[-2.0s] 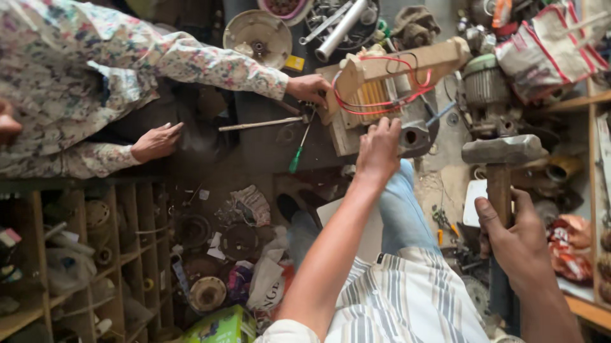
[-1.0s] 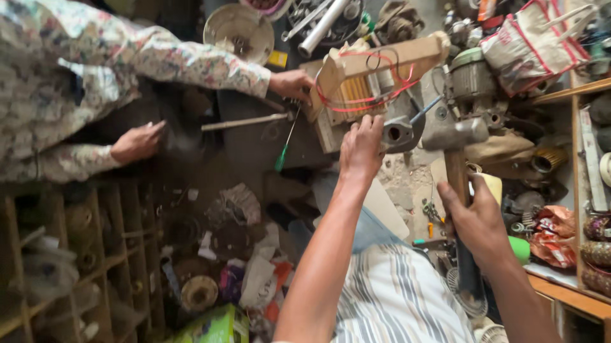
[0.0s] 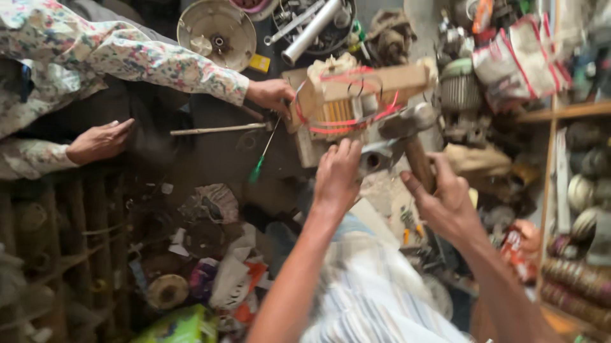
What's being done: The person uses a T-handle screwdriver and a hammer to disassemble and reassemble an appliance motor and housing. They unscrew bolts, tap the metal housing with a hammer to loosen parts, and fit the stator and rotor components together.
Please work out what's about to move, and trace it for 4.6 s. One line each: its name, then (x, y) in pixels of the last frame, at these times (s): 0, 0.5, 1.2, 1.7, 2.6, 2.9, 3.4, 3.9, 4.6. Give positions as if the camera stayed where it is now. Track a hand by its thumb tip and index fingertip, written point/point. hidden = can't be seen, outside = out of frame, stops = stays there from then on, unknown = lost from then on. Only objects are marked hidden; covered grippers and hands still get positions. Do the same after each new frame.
sledge hammer with black grip: (420, 167) (431, 160) (423, 200) (430, 199) (431, 174) (489, 131) (492, 142) (490, 142) (431, 201)
grey metal pump housing: (374, 159) (376, 171) (363, 184) (363, 184) (371, 177) (374, 175) (374, 174) (366, 176) (361, 180)
left hand: (353, 174)/(356, 153) (364, 196)/(364, 151) (333, 204)/(329, 168) (248, 203)/(241, 184) (351, 190)/(361, 168) (352, 189)/(362, 165) (351, 191)/(364, 165) (339, 189)/(358, 166) (336, 196)/(357, 167)
right hand: (403, 178)/(419, 166) (423, 174)/(428, 160) (405, 208)/(420, 203) (414, 210)/(430, 200) (426, 192)/(441, 190) (458, 163)/(470, 162) (464, 159)/(477, 162) (459, 165)/(466, 176) (425, 211)/(427, 204)

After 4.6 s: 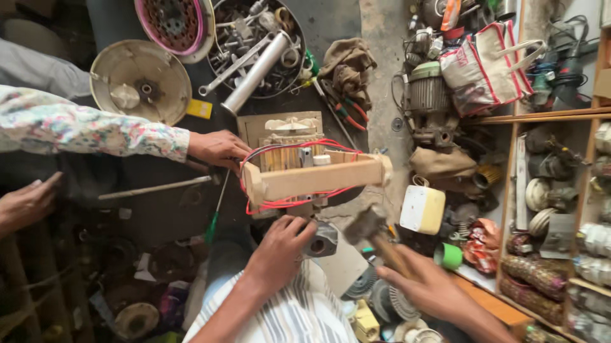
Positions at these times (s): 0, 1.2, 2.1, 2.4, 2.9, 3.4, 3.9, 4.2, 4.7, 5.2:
sledge hammer with black grip: (390, 252) (398, 251) (381, 239) (337, 250) (327, 253) (324, 240) (399, 249) (400, 224) (390, 235) (390, 239)
grey metal pump housing: (320, 241) (324, 237) (319, 242) (315, 237) (308, 236) (307, 232) (318, 241) (320, 242) (317, 240) (312, 239)
left hand: (296, 255)/(315, 226) (302, 256)/(318, 222) (305, 247)/(300, 223) (302, 245)/(297, 222) (306, 244)/(297, 219) (300, 245)/(294, 217) (305, 260)/(303, 227) (299, 259)/(307, 230) (299, 257)/(311, 228) (291, 254)/(305, 226)
right hand: (383, 267)/(386, 252) (378, 269)/(383, 242) (363, 271)/(369, 256) (340, 269)/(353, 258) (323, 280)/(343, 268) (321, 266)/(339, 253) (385, 270)/(396, 259) (386, 240)/(395, 228) (374, 258)/(388, 239) (368, 256)/(387, 241)

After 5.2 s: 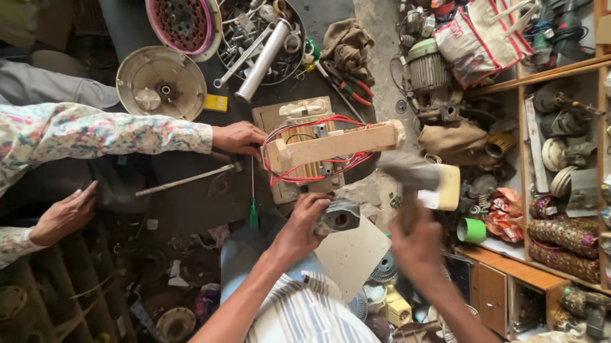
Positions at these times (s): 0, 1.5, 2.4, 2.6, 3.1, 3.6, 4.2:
sledge hammer with black grip: (411, 210) (380, 270) (371, 258) (375, 214) (364, 127) hidden hidden
grey metal pump housing: (338, 216) (307, 263) (212, 274) (187, 283) (190, 242) (212, 190) (218, 194)
left hand: (320, 234)/(330, 206) (285, 283)/(309, 262) (215, 301)/(205, 269) (195, 304)/(171, 277) (206, 258)/(169, 244) (220, 216)/(208, 198) (242, 221)/(216, 210)
right hand: (392, 227)/(408, 213) (366, 285)/(374, 277) (360, 265)/(377, 255) (368, 226)/(382, 215) (361, 154)/(365, 141) (361, 173)/(369, 146) (375, 159)/(384, 143)

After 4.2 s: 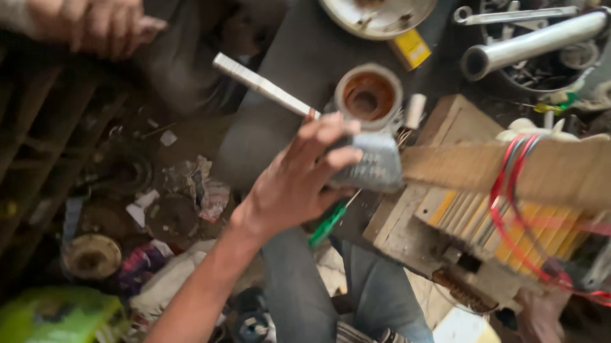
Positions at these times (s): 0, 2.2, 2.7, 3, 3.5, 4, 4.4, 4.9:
grey metal pump housing: (368, 138) hidden hidden hidden hidden (477, 218) stops
small oval metal flange: hidden hidden hidden hidden hidden (305, 248) (497, 97) (522, 178)
left hand: (348, 200)/(354, 157) (288, 181)/(287, 177) (316, 176)/(313, 176) (315, 175)/(311, 174) (261, 186)/(252, 184) (334, 319)/(294, 295) (545, 87)/(514, 54) outside/(605, 327)
right hand: (515, 262)/(546, 255) (339, 146)/(318, 124) unknown

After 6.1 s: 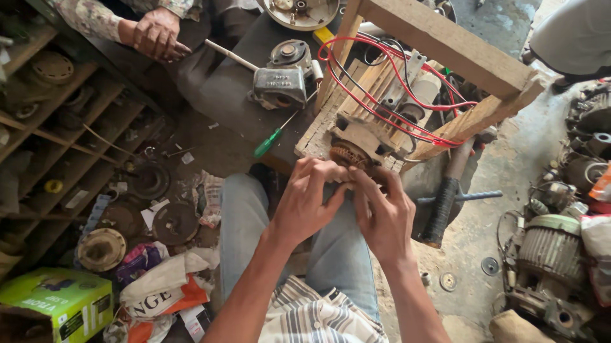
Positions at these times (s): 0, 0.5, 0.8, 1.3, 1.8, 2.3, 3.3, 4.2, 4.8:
sledge hammer with black grip: (453, 176) (453, 176) (453, 176) (453, 176) (453, 176) (453, 176) (453, 176) (441, 167) (470, 153)
motor in wooden frame with red wires: (387, 107) (387, 107) (387, 107) (387, 107) (387, 107) (387, 107) (370, 126) (342, 129) (342, 129)
left hand: (344, 187)/(336, 170) (329, 192)/(337, 180) (307, 195)/(314, 179) (360, 175)/(328, 144) (360, 169)/(330, 147) (353, 169)/(321, 146) (326, 175)/(301, 141) (306, 137)/(297, 138) (308, 136)/(295, 135)
right hand: (359, 188)/(355, 167) (349, 197)/(350, 185) (321, 199)/(322, 190) (388, 244)/(391, 240) (465, 190)/(468, 191) (481, 127)/(480, 114) (446, 169)/(473, 138) (425, 166)/(458, 153) (454, 135)/(454, 142)

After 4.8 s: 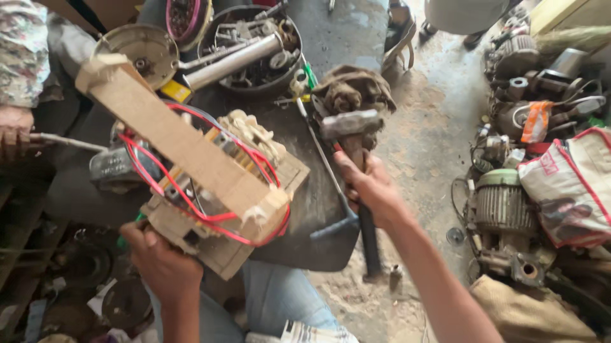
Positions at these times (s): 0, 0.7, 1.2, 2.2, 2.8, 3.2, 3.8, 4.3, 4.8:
sledge hammer with black grip: (358, 171) (350, 128) (361, 127) (341, 132) (349, 166) (354, 189) (323, 172) (294, 156) (298, 153)
motor in wooden frame with red wires: (221, 186) (220, 194) (218, 196) (221, 203) (218, 202) (211, 211) (218, 206) (217, 211) (210, 212)
left hand: (162, 226)/(162, 217) (167, 230)/(165, 225) (161, 232)/(168, 225) (167, 238)/(166, 234) (172, 266)/(140, 234) (200, 274)/(137, 237) (202, 272)/(147, 239) (188, 273)/(136, 237) (182, 270)/(137, 236)
right hand: (336, 158)/(343, 161) (328, 131)/(329, 119) (336, 130)/(334, 115) (339, 143)/(344, 126) (307, 132)/(298, 122) (325, 119)/(314, 112) (311, 135)/(297, 134) (285, 127)/(275, 142) (301, 120)/(277, 142)

